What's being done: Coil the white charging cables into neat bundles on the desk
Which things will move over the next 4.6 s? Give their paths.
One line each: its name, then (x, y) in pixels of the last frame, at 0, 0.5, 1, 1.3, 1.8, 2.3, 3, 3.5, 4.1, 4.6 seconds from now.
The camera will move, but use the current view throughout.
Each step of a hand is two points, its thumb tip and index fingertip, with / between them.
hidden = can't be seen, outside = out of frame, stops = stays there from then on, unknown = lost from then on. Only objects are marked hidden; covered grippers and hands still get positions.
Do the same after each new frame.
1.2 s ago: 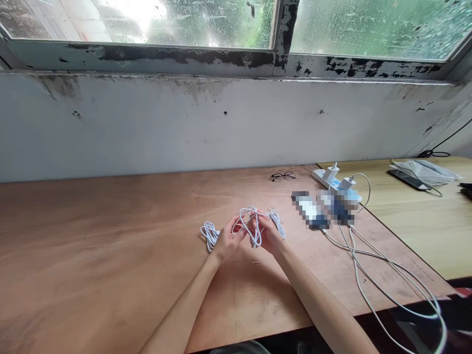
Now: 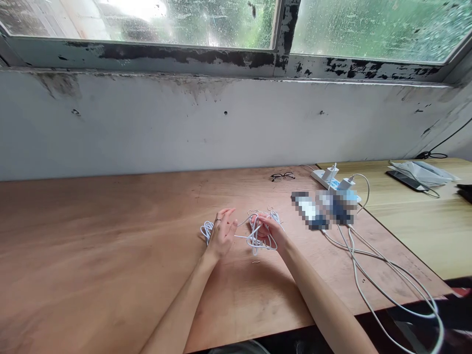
white charging cable: (256, 234) (252, 216) (240, 210) (241, 206) (238, 211) stops
left hand: (236, 221)/(237, 213) (235, 218)/(236, 219) (217, 210)/(219, 213) (218, 210)/(218, 201) (210, 208)/(214, 205) (204, 207)/(208, 209) (217, 215)/(217, 214) (212, 213)/(212, 211) (206, 211)/(207, 209) (204, 211)/(206, 210)
right hand: (258, 218)/(253, 224) (270, 204)/(258, 211) (278, 200)/(265, 200) (275, 203)/(271, 194) (284, 197)/(282, 204) (274, 202)/(274, 200) (278, 201)/(277, 201) (276, 202)/(275, 202) (283, 201)/(280, 199) (281, 202)/(278, 201)

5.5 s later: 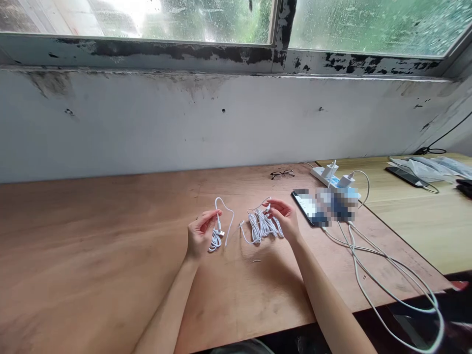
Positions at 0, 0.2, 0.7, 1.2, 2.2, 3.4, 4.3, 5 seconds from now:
white charging cable: (241, 226) (241, 228) (254, 247) (251, 244) (249, 243) (249, 243) (249, 243) (242, 230)
left hand: (218, 218)/(220, 213) (220, 222)/(222, 215) (226, 221)/(226, 221) (226, 219)/(225, 221) (224, 219)/(223, 218) (225, 218)/(224, 218) (226, 219)/(225, 219) (224, 220)/(220, 216)
right hand: (270, 209)/(267, 203) (267, 210)/(267, 205) (264, 210)/(260, 208) (265, 209)/(260, 213) (266, 210)/(261, 213) (267, 210)/(264, 213) (268, 210)/(265, 212) (276, 207)/(275, 205)

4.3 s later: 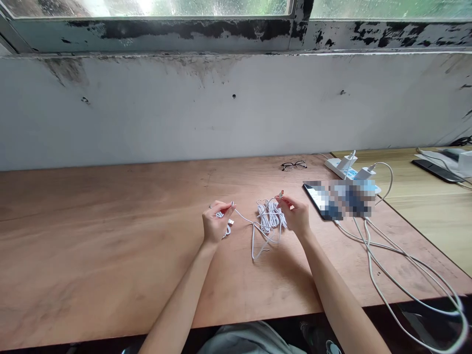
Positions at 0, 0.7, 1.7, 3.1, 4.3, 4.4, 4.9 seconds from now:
white charging cable: (257, 231) (250, 219) (250, 225) (252, 248) (250, 231) (250, 229) (253, 240)
left hand: (235, 207)/(234, 207) (233, 208)/(229, 204) (247, 221)/(244, 205) (264, 251)/(258, 240) (246, 211)/(250, 217) (247, 212)/(249, 218) (260, 227)/(261, 228)
right hand: (277, 200)/(275, 202) (286, 197)/(286, 195) (278, 195)/(278, 193) (302, 187)/(299, 206) (267, 249)/(272, 243) (265, 235)/(273, 233) (269, 204)/(269, 214)

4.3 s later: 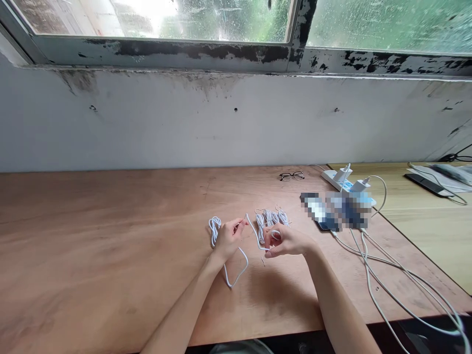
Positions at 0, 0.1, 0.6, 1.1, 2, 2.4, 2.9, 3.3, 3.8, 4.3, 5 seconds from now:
white charging cable: (249, 241) (250, 239) (252, 250) (257, 246) (250, 228) (244, 231) (277, 242) (283, 228) (292, 219) (286, 227) (260, 221)
left hand: (246, 220)/(249, 227) (246, 221)/(248, 227) (259, 237)/(261, 238) (249, 249)/(263, 246) (253, 228)/(246, 232) (249, 224)/(242, 230) (254, 230)/(253, 232) (258, 260)/(260, 261) (251, 237)/(250, 243) (253, 234)/(250, 242) (254, 228)/(251, 225)
right hand: (266, 260)/(271, 254) (265, 245)/(272, 243) (269, 214)/(268, 224) (304, 199)/(295, 217) (265, 217)/(257, 217) (247, 239)/(254, 241) (269, 213)/(267, 216) (280, 209)/(280, 214) (296, 207)/(289, 205) (284, 209)/(280, 208) (259, 219)/(254, 219)

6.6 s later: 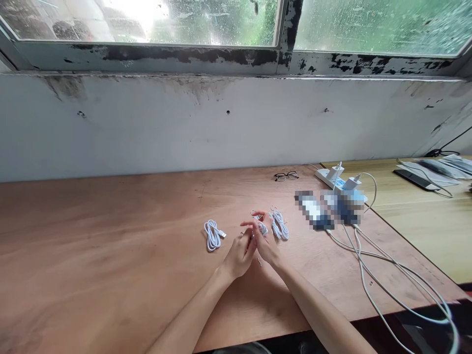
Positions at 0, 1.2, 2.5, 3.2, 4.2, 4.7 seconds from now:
white charging cable: (258, 228) (251, 233) hidden (243, 224) (242, 225) (239, 227)
thin white twist tie: hidden hidden hidden (255, 210) (246, 223) (244, 227)
left hand: (257, 238)/(262, 236) (253, 239)/(253, 245) unknown
right hand: (254, 223)/(244, 228) (254, 219)/(256, 231) (261, 211)/(262, 213) (260, 211)/(259, 213) (250, 220)/(244, 215) (249, 228)/(238, 219)

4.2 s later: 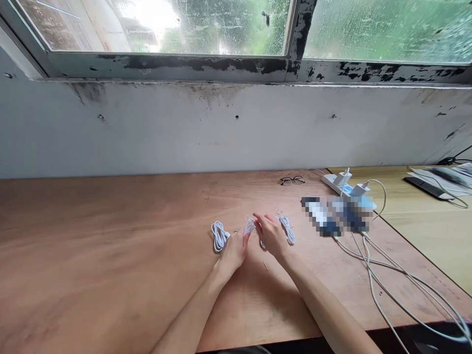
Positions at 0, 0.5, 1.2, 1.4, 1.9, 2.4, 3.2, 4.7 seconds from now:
thin white twist tie: (253, 225) (251, 228) (247, 233) (246, 233) (244, 231) (246, 228) hidden hidden
left hand: (248, 233)/(249, 238) (246, 234)/(249, 237) (240, 223)/(245, 240) (240, 221)/(242, 238) (242, 220)/(246, 234) (241, 222)/(245, 236) (246, 222)/(245, 239) (248, 222)/(249, 237)
right hand: (257, 222)/(251, 217) (255, 229)/(245, 220) (255, 231)/(253, 208) (252, 233)/(251, 210) (244, 236)/(244, 236) (247, 227)/(246, 231) (249, 232)/(255, 211) (246, 233)/(245, 231)

